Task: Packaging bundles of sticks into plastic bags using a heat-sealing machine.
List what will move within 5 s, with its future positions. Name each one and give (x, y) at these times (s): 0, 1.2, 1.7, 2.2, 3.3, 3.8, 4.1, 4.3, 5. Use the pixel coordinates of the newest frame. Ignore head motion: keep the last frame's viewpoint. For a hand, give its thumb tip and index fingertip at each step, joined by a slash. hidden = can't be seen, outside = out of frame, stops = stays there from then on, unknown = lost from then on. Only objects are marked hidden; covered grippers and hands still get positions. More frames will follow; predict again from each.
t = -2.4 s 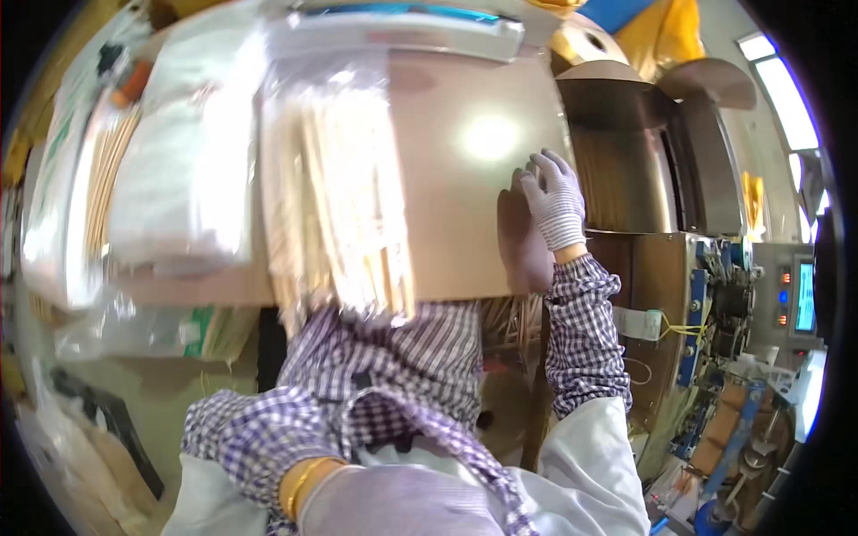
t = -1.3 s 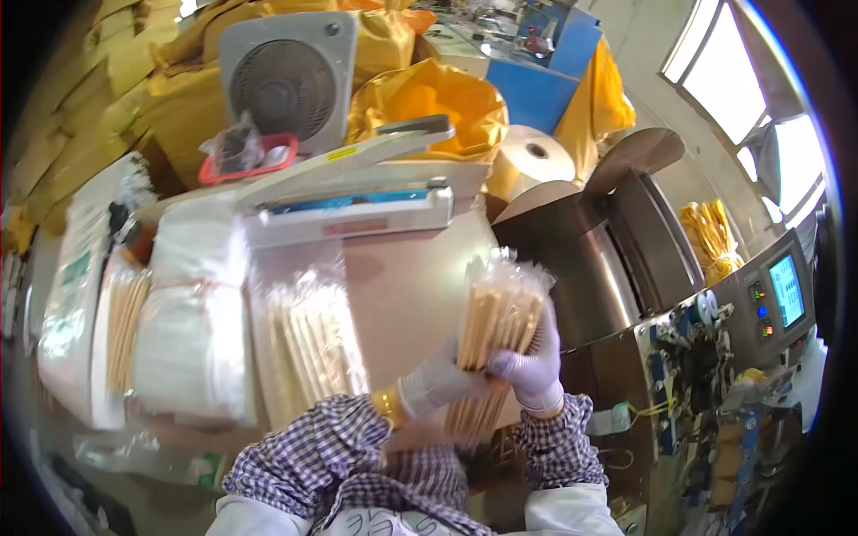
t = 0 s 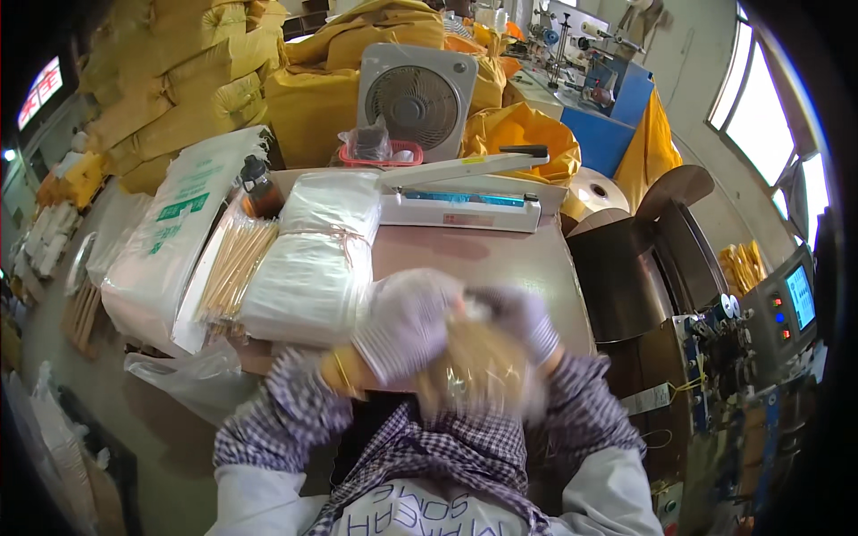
clear plastic bag of sticks: (476, 362) (455, 283) (482, 277) (471, 277) (470, 264) (450, 329) (253, 340) (245, 377) (248, 428)
heat sealer with lever arm: (459, 201) (459, 201) (467, 189) (456, 201) (422, 196) (463, 200) stops
large plastic sack with green print: (194, 382) (194, 382) (194, 382) (194, 382) (206, 431) (245, 415) (214, 428) (258, 440) (245, 427)
left hand: (454, 318)/(461, 315) (385, 201)/(390, 191) (469, 249)/(468, 232) (457, 224)/(457, 232) (133, 383)/(135, 392) (167, 422)/(171, 426) (174, 435)/(177, 429) (177, 451)/(182, 445) (167, 438)/(171, 433)
right hand: (492, 315)/(489, 293) (538, 211)/(530, 207) (546, 160)/(548, 141) (526, 206)/(531, 174) (511, 204)/(533, 174) (478, 318)/(467, 314) (292, 354)/(276, 336) (254, 388)/(247, 355) (263, 404)/(250, 402)

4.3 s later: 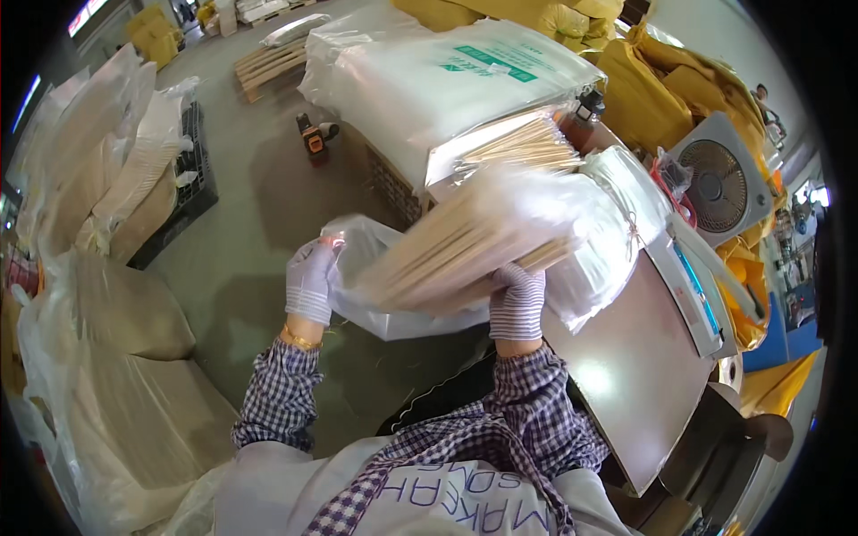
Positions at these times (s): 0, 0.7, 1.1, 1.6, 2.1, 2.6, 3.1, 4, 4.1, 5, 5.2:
clear plastic bag of sticks: (463, 244) (386, 274) hidden hidden hidden hidden hidden hidden hidden hidden hidden
large plastic sack with green print: (395, 295) (396, 273) (400, 239) (411, 239) (425, 240) (443, 240) stops
bundle of wrapped sticks: hidden hidden hidden (699, 427) (651, 421) (730, 401) (608, 426) (578, 396) (572, 393) (582, 403) (604, 386)
clear plastic bag of sticks: hidden hidden hidden hidden hidden hidden hidden (613, 266) (591, 281) (607, 365) (617, 365)
left hand: (326, 243)/(334, 241) (327, 223)/(334, 222) (324, 147)/(314, 140) (649, 433)/(663, 418) (682, 427)/(683, 401) (691, 424)/(722, 402) (622, 405)/(616, 418) (616, 312)/(609, 307) (603, 293)/(592, 272) (535, 444)/(541, 443) (588, 390)/(590, 388)
right hand: (494, 269)/(507, 237) (439, 274)/(423, 260) (634, 322)/(635, 302) (684, 426)/(703, 429) (676, 450)/(674, 452) (721, 435)/(749, 405) (657, 397)/(665, 359) (595, 327)/(586, 325) (592, 329)/(582, 331) (588, 425)/(583, 398) (604, 401)/(597, 380)

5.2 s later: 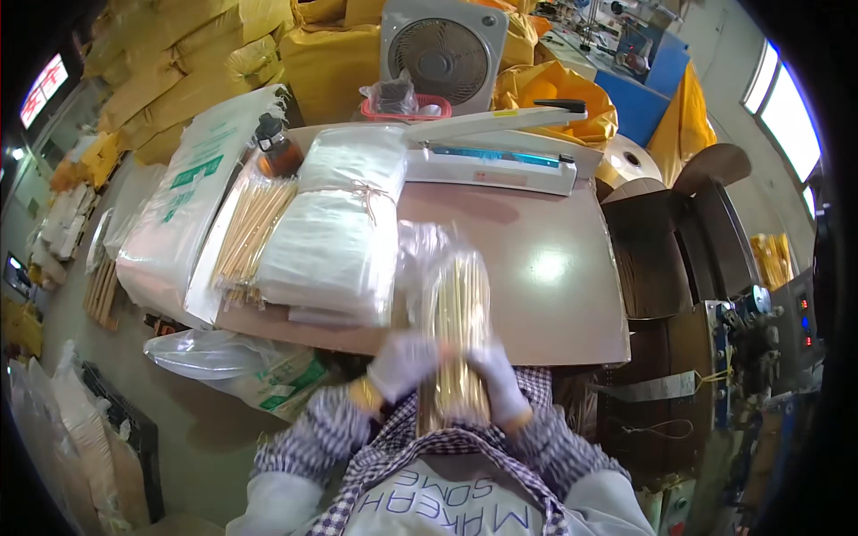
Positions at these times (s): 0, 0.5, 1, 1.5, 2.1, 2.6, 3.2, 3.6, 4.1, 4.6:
bundle of wrapped sticks: (457, 342) (456, 269) (477, 269) hidden hidden hidden hidden hidden hidden hidden
clear plastic bag of sticks: (450, 315) (457, 266) (473, 263) (464, 270) (457, 269) stops
left hand: (441, 360)/(445, 354) (476, 326)/(474, 326) (500, 349)/(502, 341) (476, 287)/(469, 278) (485, 284)/(483, 264) stops
right hand: (468, 354)/(456, 336) (468, 322)/(474, 295) (445, 361)/(433, 352) (533, 285)/(540, 276) (584, 272)/(596, 270) stops

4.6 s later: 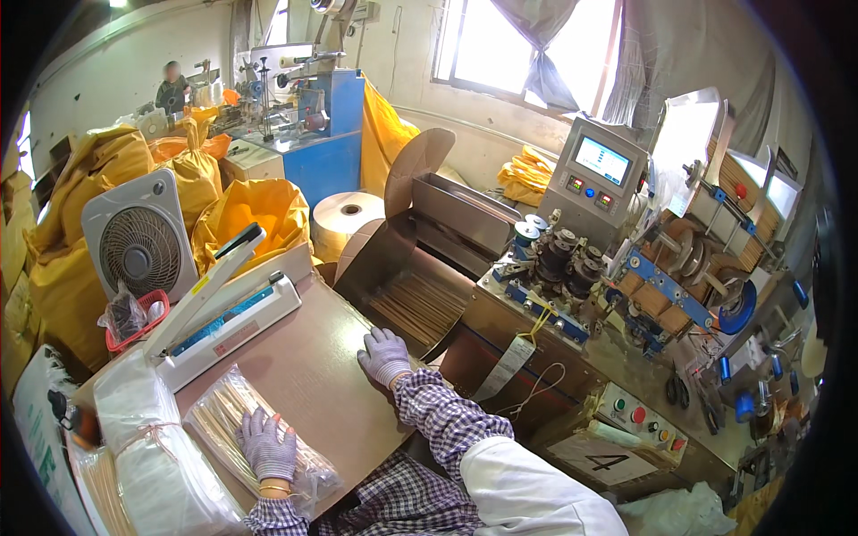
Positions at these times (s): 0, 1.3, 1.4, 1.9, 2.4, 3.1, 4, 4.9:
left hand: (290, 435)/(276, 421) (291, 433)/(276, 420) (291, 433)/(276, 420) (285, 433)/(272, 420) (274, 425)/(263, 415) (280, 429)/(268, 416) (282, 430)/(270, 415) (370, 362)/(350, 348)
right hand: (362, 354)/(370, 342) (362, 354)/(370, 342) (362, 354)/(370, 342) (372, 380)/(380, 362) (646, 419)/(654, 414) (644, 425)/(650, 423) (643, 426)/(653, 420) (367, 319)/(379, 289)

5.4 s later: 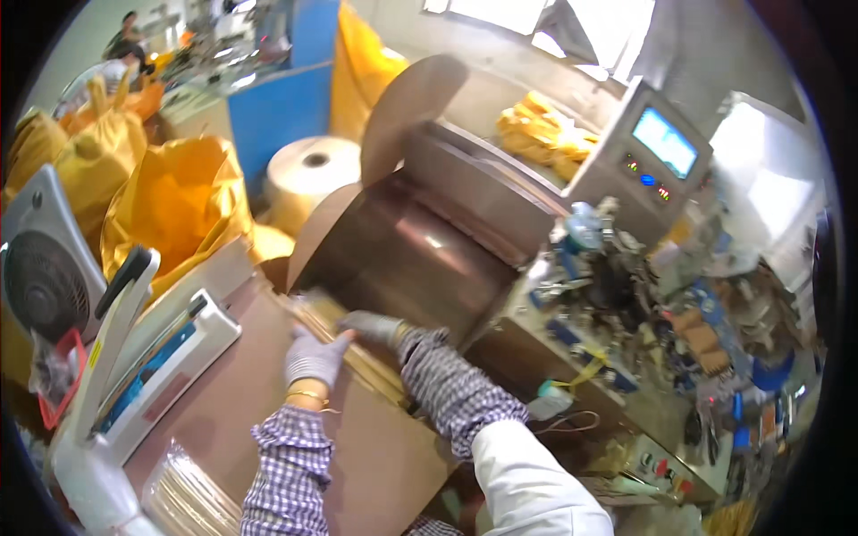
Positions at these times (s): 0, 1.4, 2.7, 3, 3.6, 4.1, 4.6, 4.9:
heat sealer with lever arm: (158, 373) (158, 373) (158, 373) (158, 373) (137, 366) (148, 365) (149, 340) (145, 334)
clear plastic bag of sticks: (190, 498) outside outside outside (220, 478) (217, 439) stops
bundle of wrapped sticks: (349, 348) outside hidden hidden hidden hidden hidden hidden
left hand: (348, 338)/(299, 328) outside unknown
right hand: (336, 320)/(333, 322) outside unknown

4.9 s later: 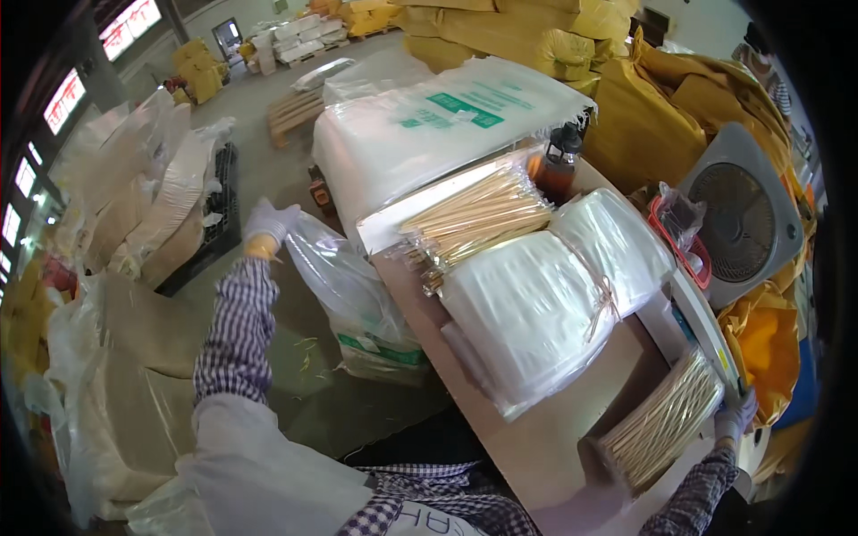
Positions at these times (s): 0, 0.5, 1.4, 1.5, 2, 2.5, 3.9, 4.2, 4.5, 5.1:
heat sealer with lever arm: (694, 330) (698, 354) stops
large plastic sack with green print: (351, 295) (359, 309) (333, 373) (328, 380) (308, 351) (350, 315) hidden (376, 357) stops
clear plastic bag of sticks: (661, 422) (653, 431) (391, 338) (372, 325) (342, 355) hidden hidden hidden hidden hidden
bundle of wrapped sticks: hidden hidden hidden hidden hidden hidden (716, 525) (632, 515) (525, 532) (513, 521)
left hand: (299, 212)/(277, 203) (281, 250)/(280, 260) (270, 327)/(278, 346) (275, 333)/(282, 352) (251, 327)/(261, 344) (283, 228)/(298, 223) outside/(720, 491) (582, 535)/(641, 506) (551, 499)/(551, 514) (532, 309)/(525, 309)
right hand: (732, 401)/(753, 387) (667, 422)/(679, 424) (417, 359)/(429, 326) (410, 352)/(422, 327) (359, 353)/(356, 345) (594, 490)/(599, 478) outside/(735, 520) outside/(677, 503) (579, 524)/(589, 489) (569, 491)/(563, 482)

